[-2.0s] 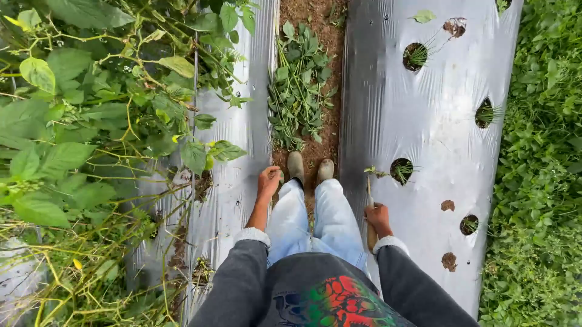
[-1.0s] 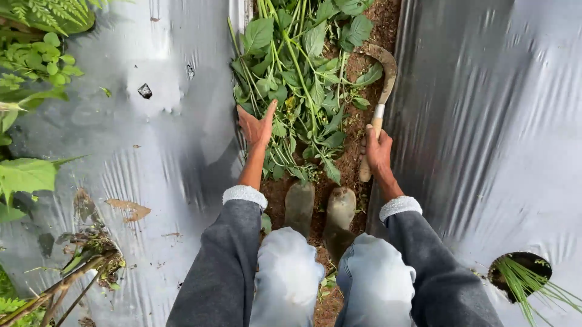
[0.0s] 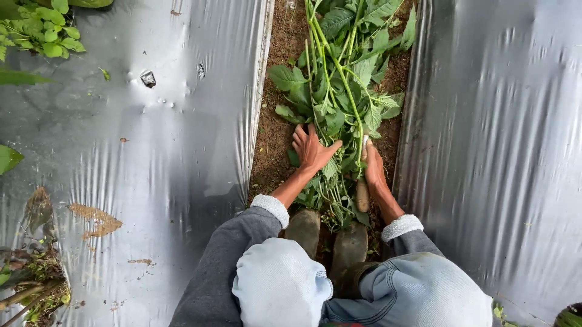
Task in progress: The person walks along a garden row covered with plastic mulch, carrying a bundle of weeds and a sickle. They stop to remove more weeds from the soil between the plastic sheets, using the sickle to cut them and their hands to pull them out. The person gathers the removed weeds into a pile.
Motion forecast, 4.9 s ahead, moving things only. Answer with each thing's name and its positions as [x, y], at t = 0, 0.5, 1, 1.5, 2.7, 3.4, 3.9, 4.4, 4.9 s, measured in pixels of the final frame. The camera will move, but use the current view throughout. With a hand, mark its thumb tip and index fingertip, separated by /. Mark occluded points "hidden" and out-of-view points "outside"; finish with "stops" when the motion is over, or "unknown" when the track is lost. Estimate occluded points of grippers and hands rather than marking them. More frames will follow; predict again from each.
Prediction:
sickle with wooden handle: [365, 141] [364, 140] [551, 145] hidden hidden hidden hidden hidden hidden
bundle of long leafy weeds: [338, 100] [354, 75] outside hidden hidden hidden hidden hidden hidden
left hand: [341, 146]/[312, 128] [347, 141]/[321, 119] [500, 141]/[407, 78] unknown
right hand: [357, 135]/[363, 145] [361, 135]/[354, 149] [555, 144]/[501, 166] unknown

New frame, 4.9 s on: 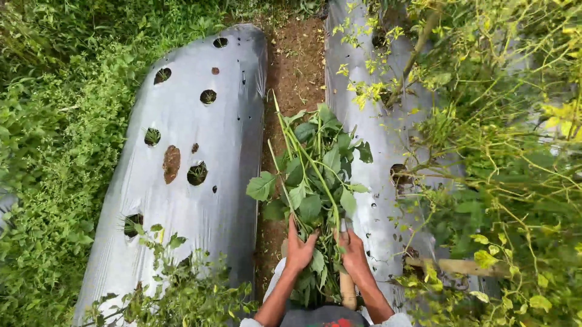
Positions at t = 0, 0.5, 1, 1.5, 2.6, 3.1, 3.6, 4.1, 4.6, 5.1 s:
sickle with wooden handle: [343, 224] [323, 96] [323, 6] outside outside outside outside outside outside outside
bundle of long leafy weeds: [314, 186] [303, 97] [302, 28] outside outside outside outside outside outside outside
left hand: [318, 232]/[290, 215] [303, 99]/[280, 95] [305, 1]/[285, 6] outside outside outside outside outside outside outside
right hand: [337, 234]/[343, 225] [318, 101]/[316, 106] [317, 8]/[317, 16] outside outside outside outside outside outside outside

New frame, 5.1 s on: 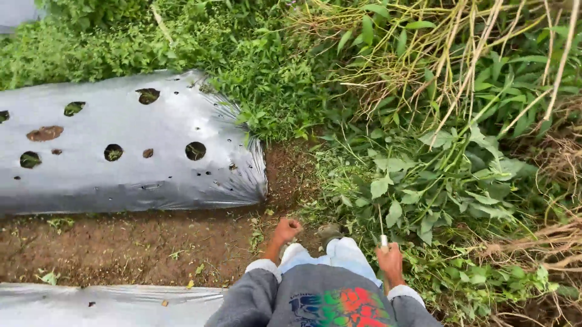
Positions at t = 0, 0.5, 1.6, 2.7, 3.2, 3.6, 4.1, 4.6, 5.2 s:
sickle with wooden handle: [384, 239] [344, 237] [112, 203] outside outside outside outside outside outside
left hand: [302, 229]/[301, 230] [208, 299]/[214, 295] [69, 294]/[73, 292] outside outside outside outside outside outside
right hand: [376, 248]/[383, 247] [336, 242]/[350, 249] [118, 209]/[121, 208] outside outside outside outside outside outside

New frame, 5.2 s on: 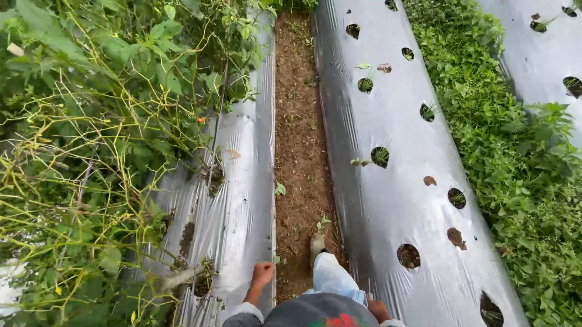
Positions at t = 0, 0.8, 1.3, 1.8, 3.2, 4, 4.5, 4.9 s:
sickle with wooden handle: [370, 295] [351, 136] [343, 103] [343, 37] [335, 9] [318, 10] [312, 13] [310, 10]
left hand: [274, 265]/[278, 267] [266, 130]/[271, 133] [277, 77]/[279, 80] [276, 35]/[279, 37] outside [295, 5]/[294, 9] [309, 39]/[309, 40] [293, 23]/[294, 24]
right hand: [360, 297]/[365, 307] [344, 141]/[345, 147] [335, 103]/[342, 113] [338, 41]/[339, 48] [333, 8]/[335, 15] [315, 11]/[318, 13] [308, 15]/[309, 17] [306, 12]/[307, 14]

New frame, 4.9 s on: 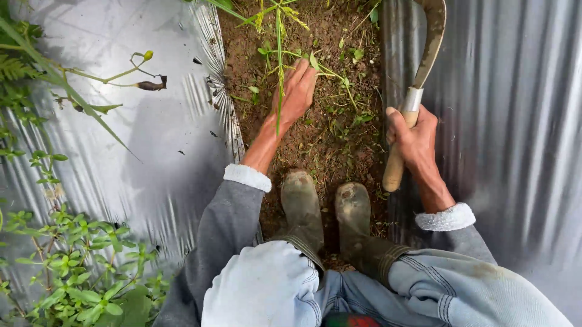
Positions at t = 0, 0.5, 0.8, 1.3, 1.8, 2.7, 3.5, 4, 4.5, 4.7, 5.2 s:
sickle with wooden handle: [415, 94] [406, 107] [404, 110] [404, 109] [417, 77] [429, 65] [397, 73] [409, 81] [406, 60] [416, 77] [407, 62]
small thin-stemmed weed sprig: [327, 73] [347, 137] [329, 119] [336, 124] stops
left hand: [315, 80]/[319, 78] [338, 149]/[331, 132] [310, 109]/[317, 102] [312, 136]/[313, 119] [298, 74]/[301, 75] [327, 41]/[331, 35] [361, 17]/outside [352, 22]/[350, 15] [345, 19]/[348, 12] [328, 24]/[332, 18] [345, 61]/[341, 53]
right hand: [389, 110]/[396, 123] [384, 121]/[389, 134] [383, 124]/[388, 136] [382, 124]/[387, 134] [390, 84]/[389, 96] [410, 80]/[404, 93] [379, 88]/[378, 101] [399, 93]/[391, 115] [399, 72]/[388, 95] [408, 89]/[396, 114] [398, 76]/[387, 99]

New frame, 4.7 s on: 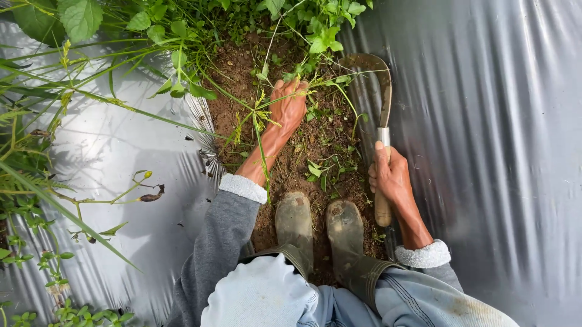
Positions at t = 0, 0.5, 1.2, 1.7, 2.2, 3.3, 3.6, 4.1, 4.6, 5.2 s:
sickle with wooden handle: [383, 133] [373, 121] [370, 111] [338, 100] [399, 97] [399, 87] [392, 95] [380, 102] [368, 133] [380, 84]
clump of small-leaved weeds: [326, 32] [326, 32] [326, 32] [314, 39] [298, 52] [298, 56] [295, 56] [295, 55] [291, 54] [289, 55]
left hand: [300, 92]/[303, 86] [321, 120]/[316, 114] [291, 96]/[294, 89] [325, 82]/[345, 61] [294, 77]/[303, 54] [292, 85]/[301, 65] [295, 89]/[299, 69] [292, 91]/[297, 70] [285, 86]/[288, 67] [279, 92]/[285, 72]
right hand: [378, 144]/[372, 165] [367, 134]/[362, 153] [355, 139]/[355, 151] [331, 133]/[340, 139] [366, 125]/[366, 133] [365, 115]/[365, 125] [362, 127]/[363, 136] [356, 135]/[355, 137] [351, 169]/[351, 173] [352, 119]/[352, 126]

